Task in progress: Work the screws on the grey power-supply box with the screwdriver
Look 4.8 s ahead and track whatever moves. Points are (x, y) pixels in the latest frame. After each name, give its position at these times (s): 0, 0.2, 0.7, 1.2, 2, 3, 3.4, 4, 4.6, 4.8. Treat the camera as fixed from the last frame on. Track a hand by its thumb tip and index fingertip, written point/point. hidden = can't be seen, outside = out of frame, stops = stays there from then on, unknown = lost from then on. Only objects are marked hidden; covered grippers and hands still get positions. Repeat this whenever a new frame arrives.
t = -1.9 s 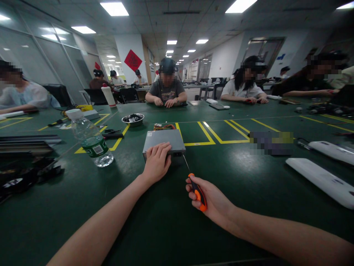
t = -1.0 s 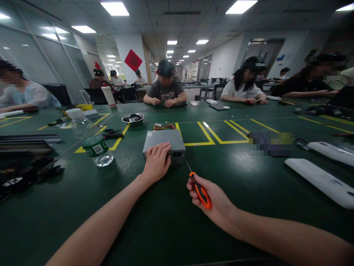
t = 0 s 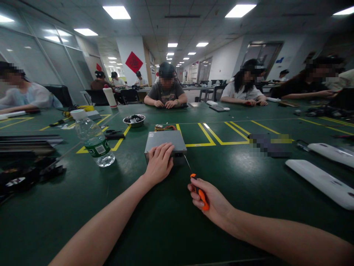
right hand: (191, 179)/(193, 182) (194, 177)/(190, 184) (190, 182)/(194, 184) (191, 180)/(192, 182) (192, 178)/(190, 183) (191, 179)/(192, 181) (193, 178)/(184, 180) (194, 177)/(189, 180) (192, 177)/(191, 181) (194, 177)/(192, 181)

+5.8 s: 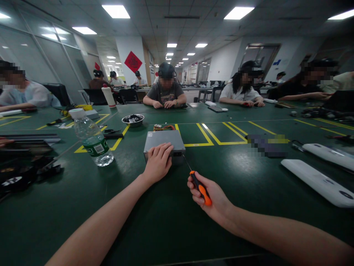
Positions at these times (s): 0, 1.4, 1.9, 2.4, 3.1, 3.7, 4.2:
orange and black screwdriver: (197, 183) (196, 184) (198, 182) (199, 182) (192, 186) (185, 187) (184, 185)
left hand: (170, 158)/(174, 147) (174, 163)/(182, 155) (175, 166)/(184, 159) (176, 166)/(184, 157) (168, 158)/(173, 147) stops
right hand: (194, 174)/(191, 179) (193, 175)/(190, 181) (195, 173)/(191, 180) (195, 174)/(192, 180) (189, 175)/(186, 185) (182, 176)/(178, 186) (182, 174)/(179, 183)

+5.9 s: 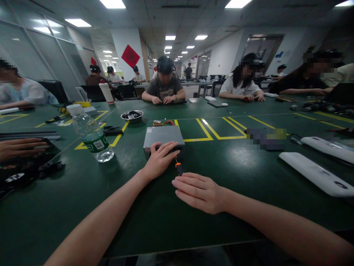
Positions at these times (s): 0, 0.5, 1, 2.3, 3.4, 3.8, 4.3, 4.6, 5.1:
left hand: (172, 156)/(179, 151) (171, 154)/(173, 141) stops
right hand: (187, 199)/(174, 202) (180, 204)/(172, 198) (179, 205)/(173, 199) (179, 184)/(171, 181) (183, 179)/(178, 177) (183, 182)/(177, 177) (183, 183)/(176, 178) (183, 180)/(178, 178) (184, 179)/(177, 175)

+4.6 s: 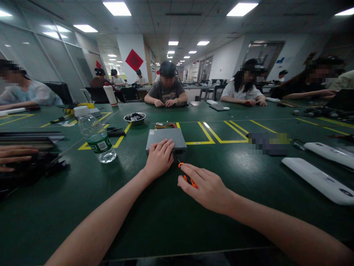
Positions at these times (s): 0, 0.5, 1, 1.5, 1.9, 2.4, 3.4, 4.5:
orange and black screwdriver: (185, 172) (185, 172) (184, 173) (184, 173) (184, 173) (196, 175) (197, 174) (191, 176)
right hand: (186, 183)/(180, 180) (186, 182)/(180, 177) (183, 186)/(180, 182) (184, 187)/(178, 183) (184, 185)/(179, 183) (194, 191)/(193, 193) (196, 187)/(196, 191) (193, 200)/(186, 190)

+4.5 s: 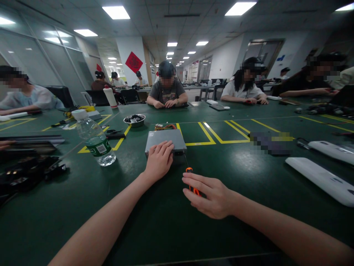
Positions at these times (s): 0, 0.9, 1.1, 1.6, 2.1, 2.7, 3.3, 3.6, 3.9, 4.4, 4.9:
orange and black screwdriver: (191, 179) (190, 180) (189, 180) (190, 180) (193, 178) (196, 175) (198, 171) stops
right hand: (194, 204)/(186, 194) (190, 206)/(189, 195) (190, 200)/(181, 198) (192, 199)/(184, 194) (192, 192)/(189, 189) (197, 185)/(191, 183) (198, 182)/(193, 179) (198, 182)/(195, 180) (199, 181)/(194, 179) (199, 180)/(195, 178) (200, 178)/(196, 176)

